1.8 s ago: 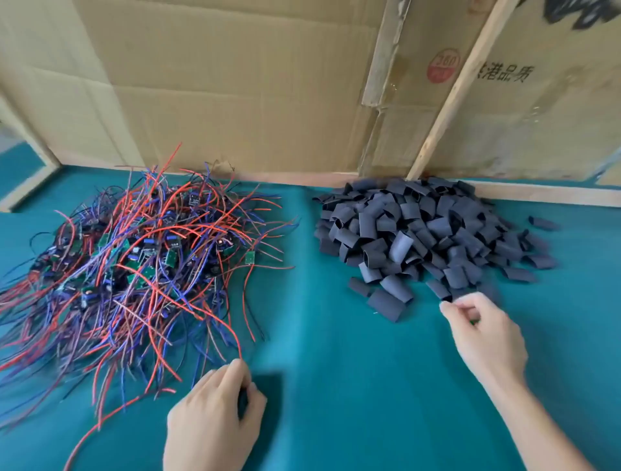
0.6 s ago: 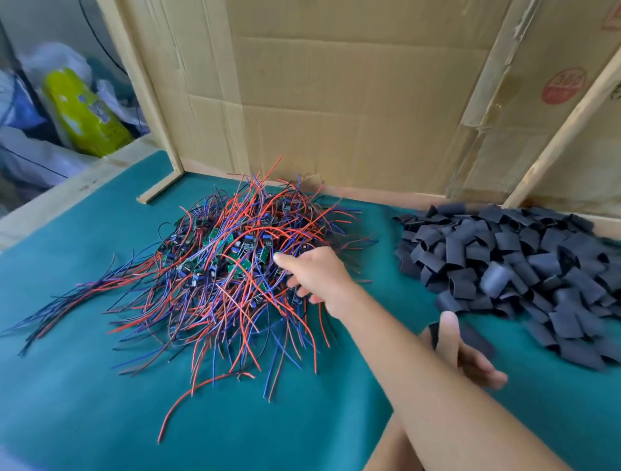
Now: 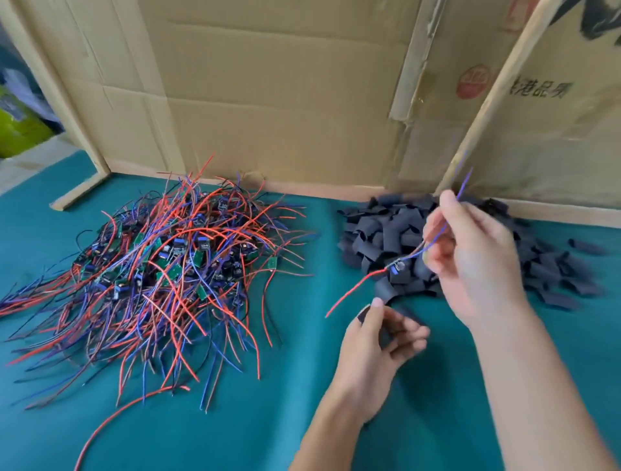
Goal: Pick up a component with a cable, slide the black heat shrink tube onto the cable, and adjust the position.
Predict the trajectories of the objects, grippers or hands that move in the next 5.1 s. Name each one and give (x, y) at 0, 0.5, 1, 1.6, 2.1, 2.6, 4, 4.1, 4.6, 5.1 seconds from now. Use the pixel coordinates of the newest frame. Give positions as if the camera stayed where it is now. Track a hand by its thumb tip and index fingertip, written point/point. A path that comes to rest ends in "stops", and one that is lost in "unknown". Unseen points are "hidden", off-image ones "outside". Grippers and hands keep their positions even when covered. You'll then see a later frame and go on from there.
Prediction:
small circuit board with colored wires: (397, 268) (432, 309) (486, 300) (436, 344) (421, 342) (403, 351) (386, 344) (387, 344) (388, 345) (392, 349)
black heat shrink tube: (374, 322) (384, 340) (383, 334) (361, 328) (394, 296) (453, 286) (468, 298) (461, 293) (462, 294) (456, 296)
left hand: (383, 303)/(399, 321) (402, 321)/(405, 298) (405, 319)/(410, 320) (341, 288)/(372, 311) (417, 323)/(413, 319) (414, 335)/(424, 333) (390, 323)/(399, 341) (393, 325)/(401, 342) (394, 328)/(403, 346) (397, 333)/(406, 337)
right hand: (440, 194)/(433, 225) (436, 288)/(426, 282) (484, 280)/(482, 291) (396, 325)/(405, 339) (383, 310)/(382, 304) (435, 288)/(442, 289) (478, 285)/(473, 296) (470, 280)/(464, 290) (468, 279)/(462, 296) (454, 281)/(455, 298)

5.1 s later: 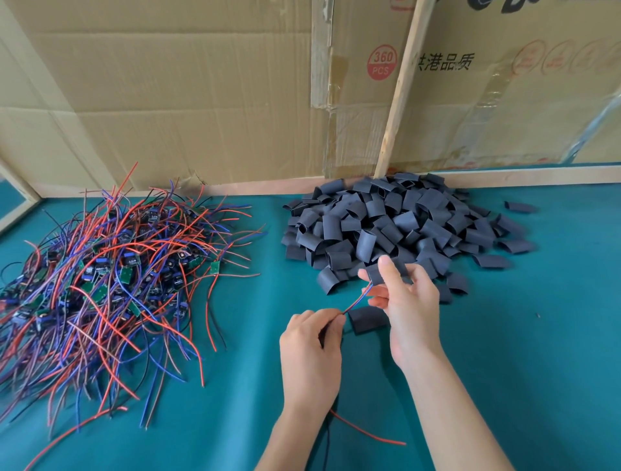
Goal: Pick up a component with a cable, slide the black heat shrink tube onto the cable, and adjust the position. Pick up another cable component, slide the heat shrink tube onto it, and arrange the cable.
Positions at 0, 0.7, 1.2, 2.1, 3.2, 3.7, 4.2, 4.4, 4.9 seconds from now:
small circuit board with colored wires: (325, 333) (327, 322) (329, 308) (334, 302) (504, 327) stops
black heat shrink tube: (385, 272) (370, 279) (347, 283) (337, 288) (504, 327) stops
small circuit board with colored wires: (215, 267) (215, 267) (215, 267) (215, 267) (215, 267) (213, 270) (236, 254) (288, 243) (311, 312)
black heat shrink tube: (368, 319) (368, 319) (368, 319) (368, 319) (368, 319) (368, 319) (368, 319) (368, 319) (342, 301)
left hand: (337, 316)/(345, 319) (341, 316)/(335, 305) (330, 319)/(333, 297) (336, 312)/(335, 308) unknown
right hand: (383, 258)/(386, 274) (361, 274)/(366, 277) (337, 282)/(343, 284) (324, 289)/(330, 290) (237, 297)/(236, 287) (206, 280)/(207, 258) (231, 254)/(236, 243) (286, 243)/(285, 230) (343, 291)/(344, 294)

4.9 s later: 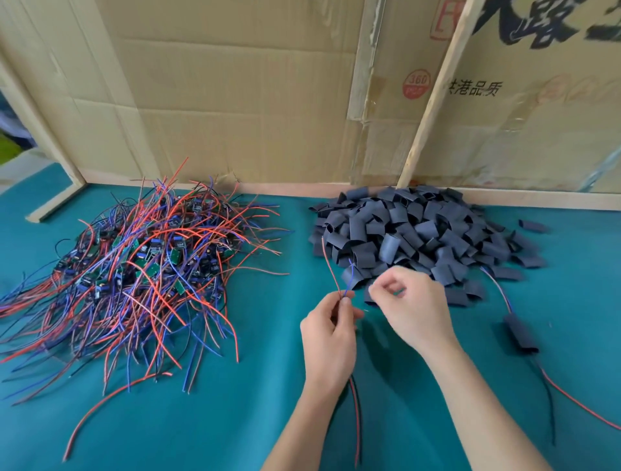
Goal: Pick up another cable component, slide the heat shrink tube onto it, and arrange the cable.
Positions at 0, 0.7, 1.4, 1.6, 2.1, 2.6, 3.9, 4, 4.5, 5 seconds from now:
small circuit board with colored wires: (341, 306) (345, 304) (342, 302) (348, 304) (356, 306) (362, 310) (359, 316) (367, 306) (374, 305) (381, 302)
black heat shrink tube: (374, 296) (376, 306) (398, 267) (403, 264) (405, 261) (414, 260) (386, 284) (403, 274) (387, 291) (383, 298)
left hand: (343, 299)/(358, 300) (342, 299)/(353, 307) (341, 301)/(350, 305) (346, 307)/(356, 310) (353, 310)/(365, 315) (359, 309)/(376, 316) (364, 316)/(364, 295) (366, 316)/(371, 304) (367, 316)/(370, 309) (372, 310)/(368, 313)
right hand: (372, 289)/(372, 292) (373, 324)/(365, 297) (390, 270)/(392, 262) (406, 261)/(402, 264) (407, 260)/(405, 261) (419, 260)/(415, 253) (380, 281)/(380, 276) (400, 271)/(401, 266) (380, 283)/(381, 285) (377, 279)/(366, 290)

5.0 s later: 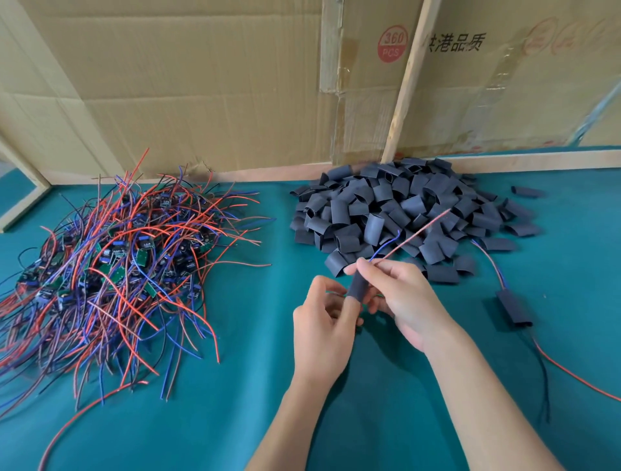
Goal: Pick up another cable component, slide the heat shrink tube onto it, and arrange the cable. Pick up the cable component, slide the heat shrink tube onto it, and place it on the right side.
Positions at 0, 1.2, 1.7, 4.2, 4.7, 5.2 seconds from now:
small circuit board with colored wires: (356, 290) (523, 330) stops
black heat shrink tube: (358, 286) (523, 330) stops
small circuit board with colored wires: hidden hidden hidden (187, 254) (291, 261) (298, 299)
pile of black heat shrink tubes: (401, 213) (394, 204) (380, 206) (374, 205) stops
left hand: (354, 297)/(349, 301) (347, 303)/(352, 306) (337, 302)/(344, 299) unknown
right hand: (358, 263)/(346, 276) (334, 213)/(378, 196) (424, 214)/(442, 191) (243, 250)/(232, 249) (367, 261)/(364, 249) (357, 320)/(355, 317)

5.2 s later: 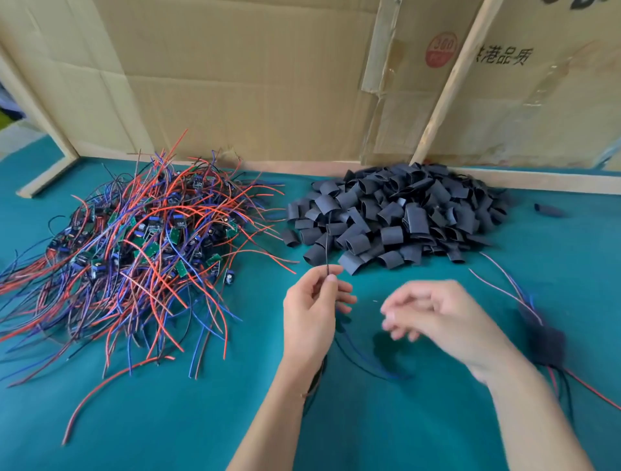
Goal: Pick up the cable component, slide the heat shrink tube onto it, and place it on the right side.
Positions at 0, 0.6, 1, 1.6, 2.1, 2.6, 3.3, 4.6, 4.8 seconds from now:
small circuit board with colored wires: (325, 294) (327, 287) (327, 291) (333, 295) (336, 294) (340, 291) (355, 279) stops
black heat shrink tube: (350, 262) (350, 264) (343, 268) (418, 236) (403, 236) (360, 257) (365, 256) (367, 261) (363, 262)
left hand: (327, 279)/(342, 275) (328, 276)/(341, 271) (325, 283)/(343, 267) (336, 281)/(357, 274) (338, 283)/(361, 274) (353, 277)/(361, 276) (347, 293)/(365, 281) (347, 289)/(363, 276) (347, 288)/(360, 281)
right hand: (386, 320)/(383, 316) (346, 270)/(354, 266) (339, 276)/(336, 260) (419, 240)/(414, 241) (404, 239)/(401, 243) (357, 263)/(358, 260) (360, 264)/(367, 263) (373, 258)/(371, 260) (369, 261)/(367, 262)

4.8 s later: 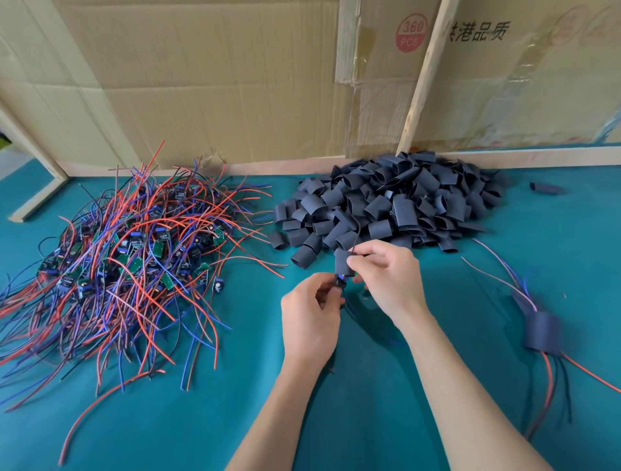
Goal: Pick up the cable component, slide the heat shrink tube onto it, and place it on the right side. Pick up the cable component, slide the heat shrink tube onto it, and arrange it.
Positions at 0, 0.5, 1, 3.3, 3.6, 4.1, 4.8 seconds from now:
small circuit board with colored wires: (340, 282) (345, 280) (341, 280) (479, 282) stops
black heat shrink tube: (344, 262) (347, 261) (344, 262) (479, 282) stops
small circuit board with colored wires: (218, 237) (218, 237) (218, 237) (212, 239) (219, 211) (299, 288) (315, 279)
right hand: (352, 260)/(350, 261) (347, 262)/(352, 258) (338, 260)/(343, 264) (234, 264)/(232, 262) (255, 217)/(258, 223) (326, 312)/(319, 315) (338, 266)/(346, 259)

